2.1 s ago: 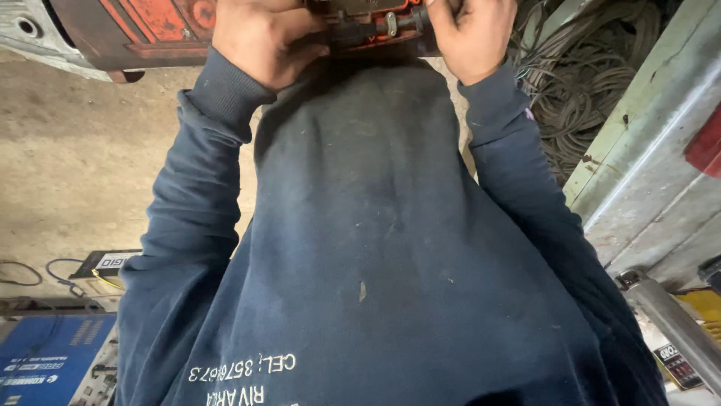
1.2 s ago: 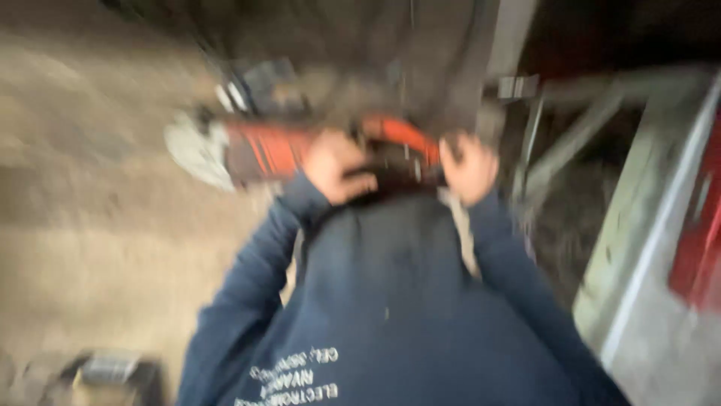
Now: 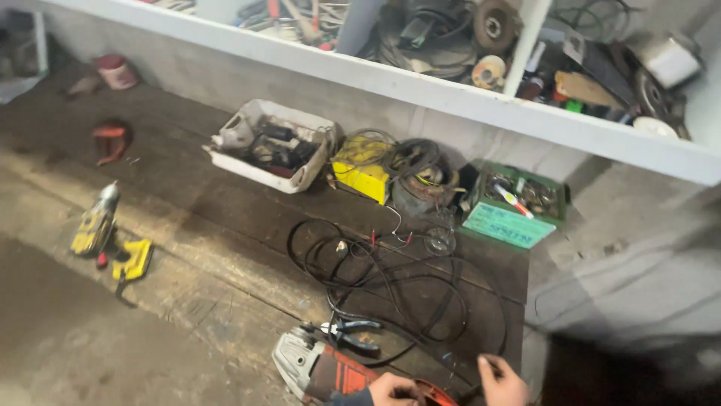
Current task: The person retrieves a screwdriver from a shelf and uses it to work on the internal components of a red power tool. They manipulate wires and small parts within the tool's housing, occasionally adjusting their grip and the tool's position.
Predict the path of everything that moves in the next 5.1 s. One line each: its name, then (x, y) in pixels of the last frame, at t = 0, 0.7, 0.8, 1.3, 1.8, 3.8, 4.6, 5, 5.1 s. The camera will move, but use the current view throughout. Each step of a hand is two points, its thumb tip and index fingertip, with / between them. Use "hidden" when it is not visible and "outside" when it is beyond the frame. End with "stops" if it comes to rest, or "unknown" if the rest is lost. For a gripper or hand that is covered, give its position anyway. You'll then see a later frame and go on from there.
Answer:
red angle grinder: (355, 381) (373, 387) (373, 387) (373, 387) (373, 387) (373, 387) (373, 387) (351, 394) (356, 399)
blue-handled screwdriver: hidden hidden hidden hidden hidden (230, 268) outside outside outside
left hand: (415, 403)/(420, 401) (237, 313)/(243, 310) (218, 283)/(224, 282) (181, 19)/(175, 8) outside (227, 258)/(228, 246) outside outside outside
right hand: (481, 359)/(485, 356) (370, 141)/(372, 135) (390, 69)/(392, 67) (424, 27)/(428, 50) (418, 25)/(427, 56) unknown

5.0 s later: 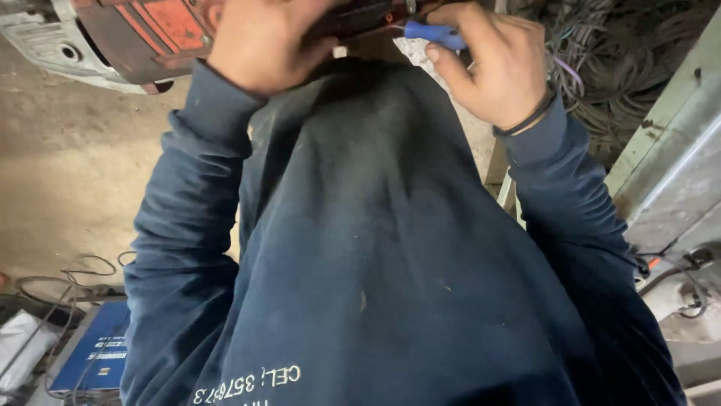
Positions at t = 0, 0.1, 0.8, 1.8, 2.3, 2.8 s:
red angle grinder: (186, 28) (199, 29) (205, 29) (213, 16) (229, 1) (223, 7)
blue-handled screwdriver: (426, 33) (415, 25) (400, 37) (380, 24) (369, 14) (384, 20)
black trigger switch: (355, 19) (356, 18) (359, 20) (354, 15) outside outside
left hand: (328, 46)/(337, 6) (330, 42)/(340, 5) (329, 41)/(337, 28) (334, 34)/(341, 9) (336, 22)/(345, 6) (339, 24)/(341, 19)
right hand: (437, 48)/(443, 23) (424, 39)/(431, 15) (408, 54)/(413, 34) (388, 53)/(384, 16) (366, 37)/(382, 17) (379, 52)/(384, 35)

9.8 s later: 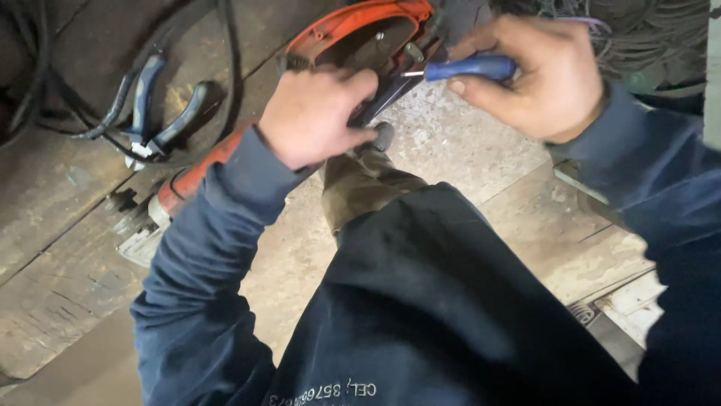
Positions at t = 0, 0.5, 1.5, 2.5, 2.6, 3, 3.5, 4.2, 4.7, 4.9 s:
red angle grinder: (237, 147) (253, 117) (256, 121) (259, 131) stops
blue-handled screwdriver: (462, 69) (442, 54) (430, 89) (387, 67) (389, 68) (399, 78) (401, 80) (392, 72) (387, 69) (386, 72)
black trigger switch: (385, 92) (387, 78) (377, 81) (372, 80) (371, 80) stops
left hand: (373, 133)/(363, 97) (370, 120)/(364, 110) (365, 125)/(367, 107) (365, 121)/(359, 116) stops
right hand: (459, 89)/(463, 57) (442, 70)/(455, 30) (428, 102)/(450, 73) (412, 80)/(394, 78) (417, 84)/(393, 79) (430, 99)/(389, 88) (414, 114)/(404, 60) (416, 103)/(396, 75) (415, 86)/(390, 64) (412, 87)/(386, 73)

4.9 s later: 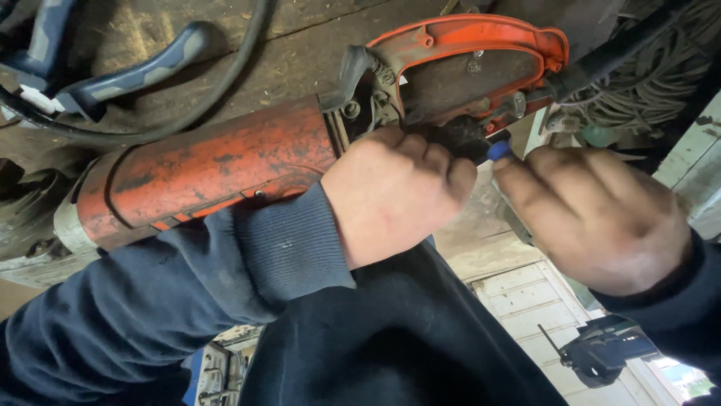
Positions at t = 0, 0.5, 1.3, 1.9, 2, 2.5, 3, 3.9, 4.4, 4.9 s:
red angle grinder: (287, 147) (284, 146) (284, 149) (281, 147) (282, 147) (282, 144) (281, 141) (280, 141) (284, 141) (264, 150)
blue-handled screwdriver: (499, 150) (504, 155) (513, 159) (518, 157) (518, 156) (498, 151) (500, 150) (489, 145) (494, 146) (582, 183)
black trigger switch: (464, 136) (461, 136) (459, 138) (456, 136) (456, 136) (456, 133) (452, 133) (445, 129) (447, 131) (474, 135)
right hand: (523, 186)/(504, 158) (527, 194)/(519, 162) (513, 192)/(523, 160) (519, 186)/(535, 145) (517, 184)/(538, 145) (526, 192)/(533, 183) (526, 197)/(507, 163) (515, 200)/(508, 176) (523, 206)/(505, 174) (584, 196)/(611, 173)

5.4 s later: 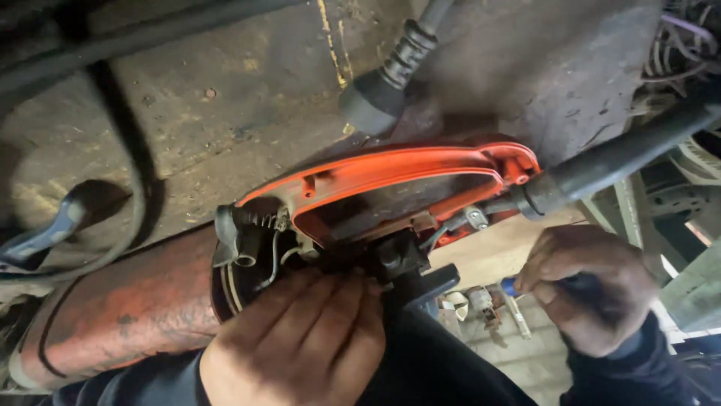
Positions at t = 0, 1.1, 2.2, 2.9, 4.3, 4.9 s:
blue-handled screwdriver: (513, 286) hidden (447, 332) (391, 338) (443, 355) (415, 336)
black trigger switch: (400, 271) (397, 279) (435, 320) (367, 297) (366, 312) (361, 305)
left hand: (350, 324)/(360, 298) (353, 307)/(348, 298) (393, 389)/(415, 379) (380, 353)/(367, 287) (378, 349)/(381, 296) (378, 325)/(371, 287)
right hand: (539, 285)/(549, 264) (478, 265)/(463, 248) (453, 319)/(468, 287) (397, 319)/(408, 294) (452, 377)/(469, 339) (424, 355)/(427, 314)

